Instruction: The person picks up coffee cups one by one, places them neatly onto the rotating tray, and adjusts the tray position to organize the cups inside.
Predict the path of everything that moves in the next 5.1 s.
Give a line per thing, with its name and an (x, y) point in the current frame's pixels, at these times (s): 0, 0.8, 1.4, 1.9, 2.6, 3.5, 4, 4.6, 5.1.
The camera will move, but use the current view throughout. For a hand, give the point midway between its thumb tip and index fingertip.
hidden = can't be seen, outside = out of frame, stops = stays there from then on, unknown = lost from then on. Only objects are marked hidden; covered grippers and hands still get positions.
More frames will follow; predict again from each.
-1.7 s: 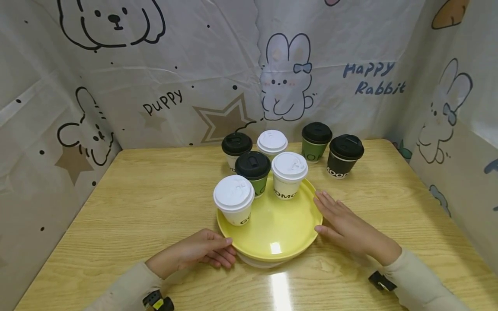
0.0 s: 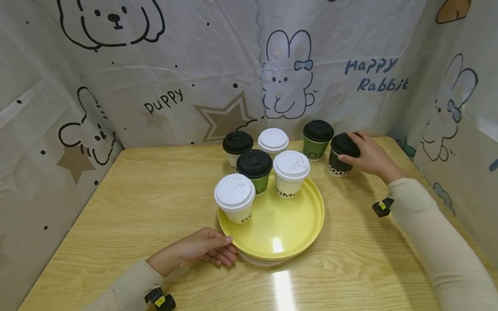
black cup with black lid: (344, 154) (344, 155) (350, 172) (311, 190) (275, 195) stops
right hand: (334, 144) (335, 146) (340, 164) (303, 185) (266, 192) (267, 194) (268, 194) (270, 189) (299, 137)

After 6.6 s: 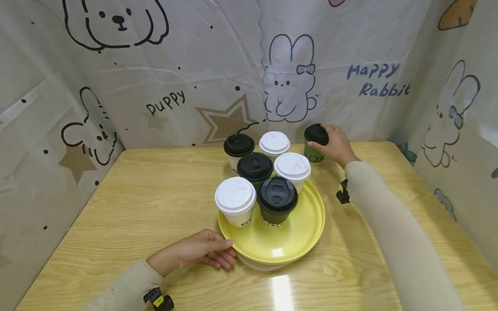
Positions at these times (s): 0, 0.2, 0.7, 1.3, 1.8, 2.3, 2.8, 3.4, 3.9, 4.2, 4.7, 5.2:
green cup with black lid: (316, 144) (315, 144) (319, 145) (334, 151) (336, 189) (294, 227) (256, 232) stops
right hand: (309, 134) (308, 134) (312, 134) (325, 145) (328, 182) (285, 222) (247, 233) (244, 233) (246, 231) (244, 230) (254, 223) (315, 193)

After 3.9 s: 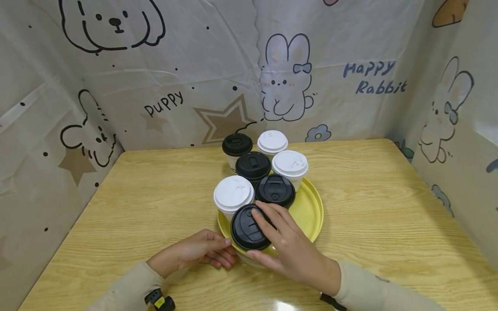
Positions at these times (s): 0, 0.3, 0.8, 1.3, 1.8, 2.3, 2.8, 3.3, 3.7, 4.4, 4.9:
white cup with white lid: (234, 198) (234, 198) (234, 198) (234, 198) (234, 198) (235, 185) (240, 176) (240, 176) (239, 177) (243, 174) (243, 173)
green cup with black lid: (253, 170) (253, 170) (253, 170) (253, 170) (253, 170) (263, 165) (273, 164) (273, 164) (272, 164) (277, 165) (278, 165)
white cup with white lid: (290, 169) (290, 169) (290, 169) (290, 169) (290, 169) (298, 178) (304, 187) (304, 187) (304, 186) (306, 190) (306, 192)
black cup with black lid: (275, 192) (275, 192) (275, 192) (275, 192) (275, 192) (274, 199) (272, 199) stops
green cup with black lid: (253, 229) (251, 228) (252, 228) (252, 228) (252, 228) (240, 220) (232, 210) (233, 210) (233, 210) (231, 206) (230, 206)
left hand: (230, 245) (229, 244) (230, 244) (229, 245) (229, 244) (221, 232) (216, 219) (220, 237) (232, 250) (230, 246) (230, 246)
right hand: (244, 229) (243, 228) (252, 221) (313, 191) unknown

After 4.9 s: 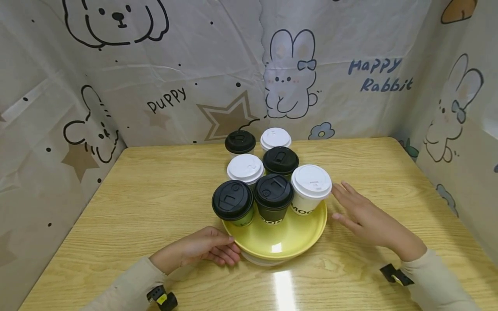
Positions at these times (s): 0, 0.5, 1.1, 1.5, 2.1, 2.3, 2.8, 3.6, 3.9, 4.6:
white cup with white lid: (275, 140) (275, 140) (275, 140) (275, 140) (275, 140) (275, 140) (274, 141) (274, 139) (276, 133) (310, 120)
right hand: (323, 197) (322, 146) (268, 120) (264, 129) (262, 131) (263, 135) (262, 140) (264, 139) (266, 128) (305, 112)

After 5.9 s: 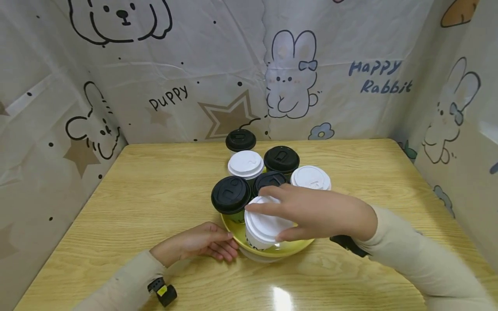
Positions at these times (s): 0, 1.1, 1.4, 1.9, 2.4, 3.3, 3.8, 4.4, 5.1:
white cup with white lid: (246, 168) (246, 168) (246, 168) (246, 168) (246, 168) (248, 164) (260, 159) stops
green cup with black lid: (282, 162) (282, 162) (282, 162) (282, 162) (282, 162) (284, 161) (295, 167) stops
white cup with white lid: (310, 183) (310, 183) (310, 183) (310, 183) (310, 183) (310, 193) (309, 203) stops
green cup with black lid: (232, 200) (232, 200) (232, 200) (232, 200) (232, 200) (231, 192) (233, 179) stops
white cup with white lid: (266, 224) (258, 224) (258, 224) (261, 224) (261, 224) (256, 222) (243, 214) stops
left hand: (231, 239) (232, 239) (232, 239) (232, 240) (232, 240) (228, 235) (221, 221) (219, 222) (235, 246)
right hand: (257, 222) (248, 225) (248, 223) (251, 217) (317, 171) (317, 203) (318, 222) (320, 216) (314, 196)

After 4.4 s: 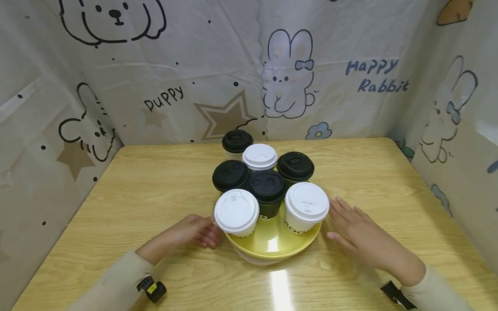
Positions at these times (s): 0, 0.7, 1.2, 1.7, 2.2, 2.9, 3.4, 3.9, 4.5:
left hand: (216, 224) (233, 248) (227, 241) (225, 239) stops
right hand: (318, 218) (312, 197) (312, 206) unknown

